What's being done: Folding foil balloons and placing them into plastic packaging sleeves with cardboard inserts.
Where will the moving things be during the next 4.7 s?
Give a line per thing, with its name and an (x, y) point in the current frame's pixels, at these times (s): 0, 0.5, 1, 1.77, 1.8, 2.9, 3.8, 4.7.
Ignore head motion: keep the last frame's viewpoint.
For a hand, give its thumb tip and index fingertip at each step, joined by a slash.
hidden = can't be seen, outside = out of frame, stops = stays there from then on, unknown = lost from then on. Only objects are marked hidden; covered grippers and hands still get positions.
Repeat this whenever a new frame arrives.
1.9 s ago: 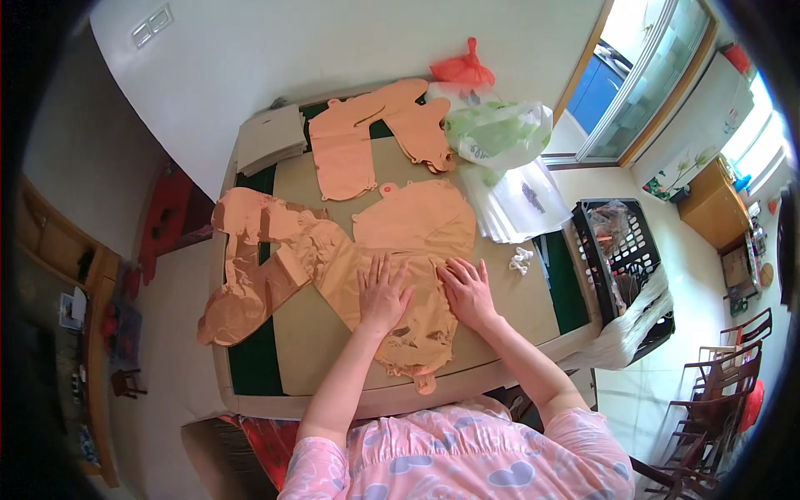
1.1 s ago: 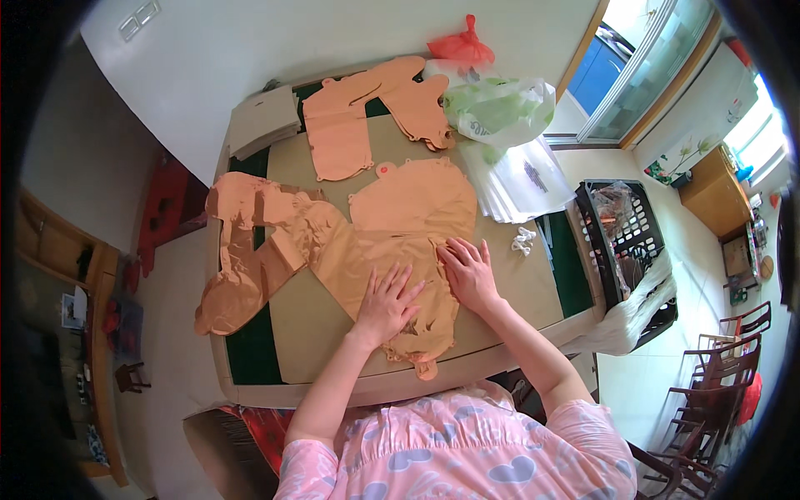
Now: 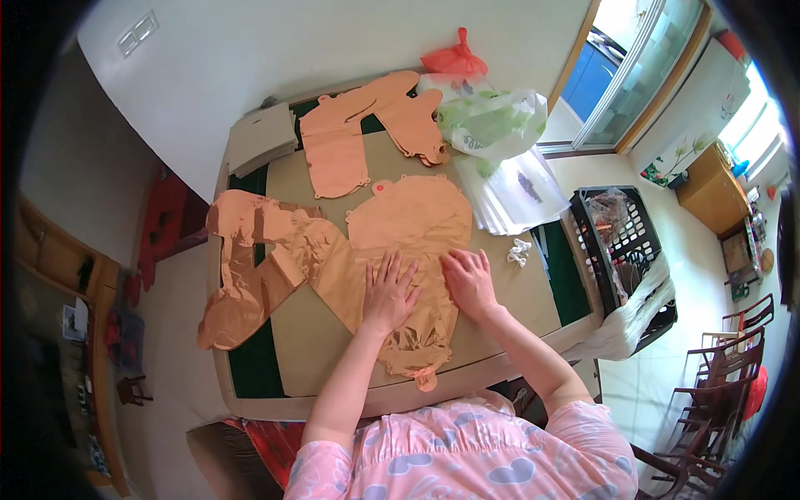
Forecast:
rose-gold foil balloon: (415, 272) (409, 274) (406, 275) (398, 275) (399, 274) (414, 277) stops
left hand: (419, 291)/(414, 263) (421, 291)/(409, 262) (413, 284)/(404, 258) (373, 290)/(370, 271) (373, 290)/(370, 271) (412, 265)/(406, 240) stops
right hand: (448, 274)/(445, 257) (452, 260)/(448, 244) (432, 293)/(422, 272) (430, 294)/(421, 271) (430, 294)/(421, 271) (449, 313)/(435, 299) (393, 190)/(396, 180) (426, 183)/(433, 179)

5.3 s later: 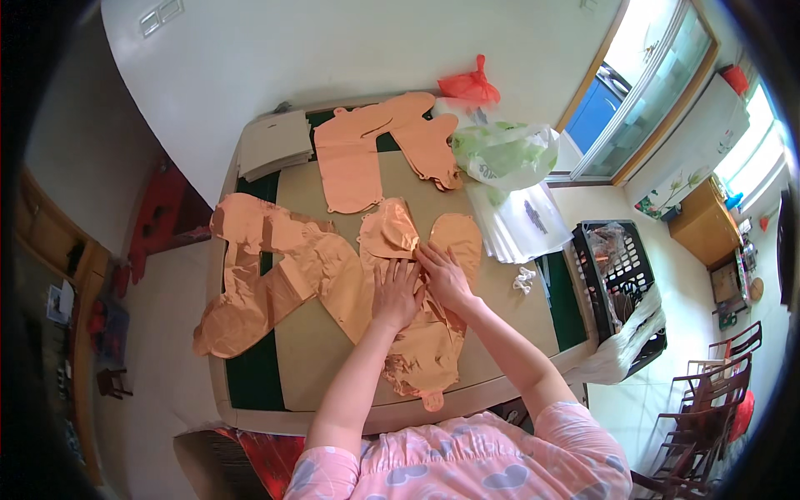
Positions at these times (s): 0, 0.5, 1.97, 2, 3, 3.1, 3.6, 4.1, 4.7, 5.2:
left hand: (423, 287)/(417, 261) (423, 287)/(414, 260) (413, 250)/(408, 229) (414, 257)/(408, 236) (415, 280)/(410, 256) (417, 278)/(411, 252) (422, 275)/(413, 249) (419, 276)/(412, 254) (418, 274)/(408, 250) (386, 270)/(384, 257)
right hand: (426, 272)/(418, 250) (425, 282)/(419, 255) (423, 285)/(415, 259) (425, 285)/(417, 258) (453, 263)/(450, 248) (438, 273)/(434, 253) (430, 285)/(423, 262) (428, 287)/(417, 266) (432, 281)/(422, 259) (434, 281)/(422, 261)

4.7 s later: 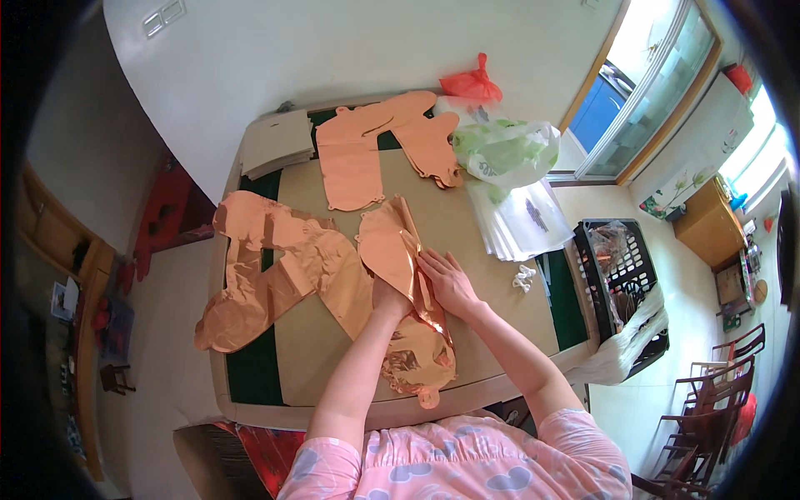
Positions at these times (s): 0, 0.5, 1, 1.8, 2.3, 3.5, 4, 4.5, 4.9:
rose-gold foil balloon: (412, 292) (405, 295) (399, 293) (402, 298) (401, 298) (390, 299) (407, 298) stops
left hand: (416, 272)/(406, 248) (383, 267)/(381, 254) (418, 297)/(415, 279) (417, 299)/(415, 279) (417, 298)/(416, 279) (341, 291)/(341, 279) (395, 277)/(391, 269) (399, 282)/(387, 257) (399, 282)/(383, 257)
right hand: (430, 278)/(420, 257) (432, 278)/(420, 259) (437, 288)/(422, 270) (471, 369)/(450, 352) (475, 375)/(455, 364) (425, 286)/(416, 263) (425, 285)/(416, 265) (423, 281)/(416, 261) (406, 274)/(404, 254)

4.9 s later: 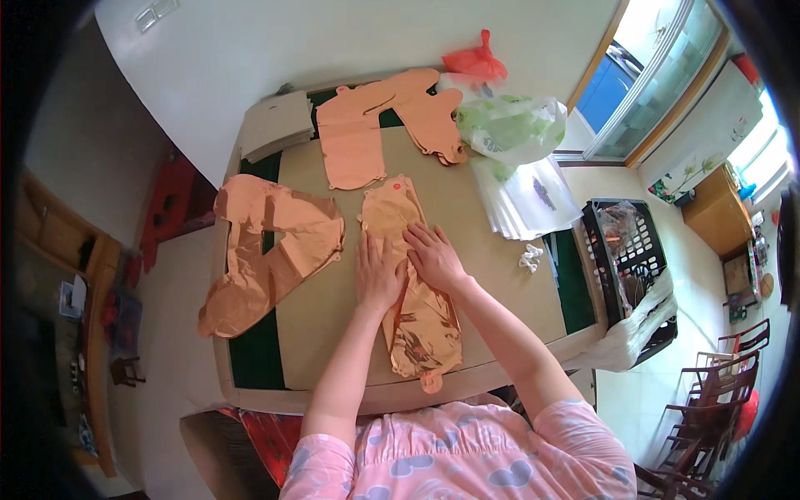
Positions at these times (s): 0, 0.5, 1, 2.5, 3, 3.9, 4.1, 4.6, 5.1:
rose-gold foil balloon: (411, 278) (408, 280) (407, 277) (401, 278) (403, 276) (410, 277) (412, 277) (401, 250) (401, 250)
left hand: (403, 262)/(387, 236) (393, 302)/(381, 272) (396, 369)/(386, 335) (377, 261)/(371, 240) (391, 346)/(379, 308) (403, 269)/(396, 242) (403, 269)/(396, 242) (368, 238)/(354, 207) (277, 155)/(272, 138)
right hand: (411, 253)/(408, 233) (410, 251)/(407, 232) (409, 250)/(406, 230) (408, 251)/(405, 231) (410, 248)/(407, 230) (444, 286)/(430, 268) (475, 344)/(453, 331) (487, 295)/(477, 282) (486, 294)/(478, 283)

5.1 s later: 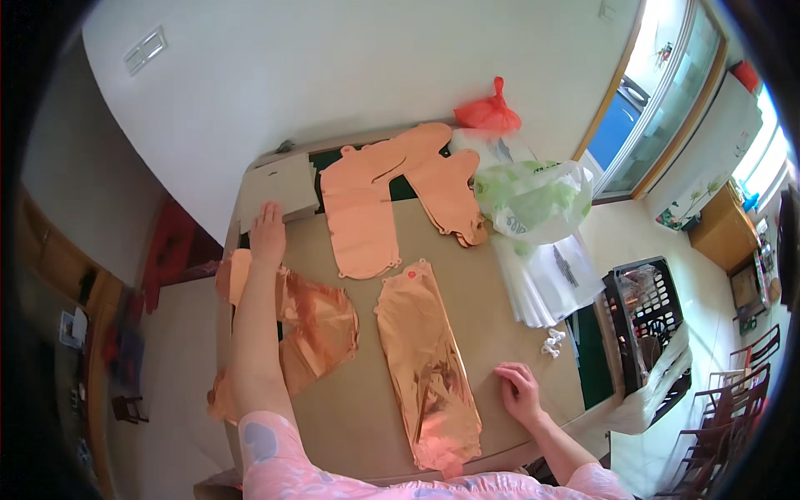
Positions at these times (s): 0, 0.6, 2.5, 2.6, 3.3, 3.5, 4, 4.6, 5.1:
rose-gold foil balloon: (425, 365) (425, 365) (425, 365) (425, 365) (430, 415) (440, 406) (437, 410) (437, 412) (446, 410)
grey cardboard insert: (278, 187) (280, 185) (428, 385) (429, 385) (440, 413) (478, 385) (470, 344) stops
left hand: (283, 226)/(277, 206) (278, 220)/(278, 219) (425, 402)/(422, 380) (425, 402)/(422, 380) (420, 405)/(417, 383) (423, 405)/(420, 386) (419, 404)/(419, 382) (420, 382)/(410, 355) unknown
right hand: (508, 380)/(500, 371) (508, 382)/(499, 376) (440, 384)/(436, 362) (441, 383)/(437, 361) (473, 377)/(460, 377) (467, 345)/(454, 337) (436, 376)/(430, 355) (439, 374)/(431, 355) (464, 368)/(470, 362)

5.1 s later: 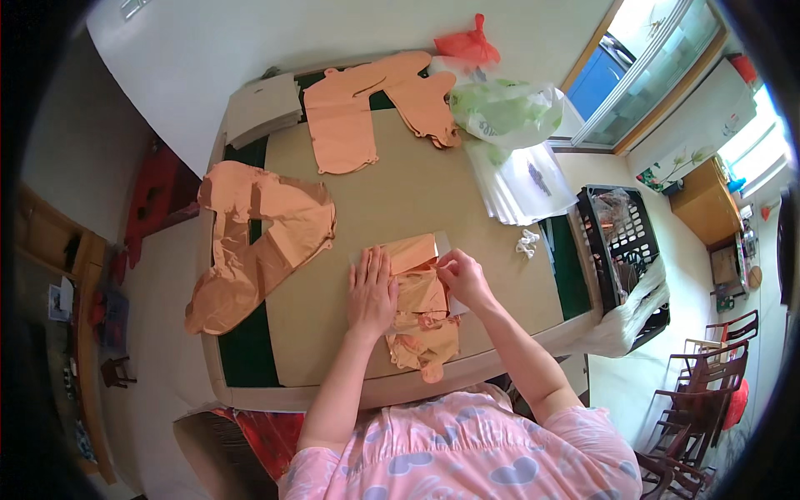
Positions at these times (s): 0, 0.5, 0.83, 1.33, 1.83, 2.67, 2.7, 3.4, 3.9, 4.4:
rose-gold foil balloon: (420, 300) (420, 301) (415, 305) (409, 306) (413, 308) (416, 304) (417, 304) (418, 303) (412, 257) (407, 256)
grey cardboard insert: (452, 301) (452, 301) (452, 301) (452, 301) (452, 301) (452, 301) (452, 301) (458, 293) (455, 295) (478, 335)
right hand: (437, 268)/(443, 263) (452, 302)/(461, 290) (409, 270)/(411, 241) (410, 276)/(412, 247) (410, 276)/(412, 248) (444, 327)/(436, 300) (447, 335)/(439, 309) (451, 260)/(455, 252) (474, 262)/(478, 252) (503, 299)/(504, 286)

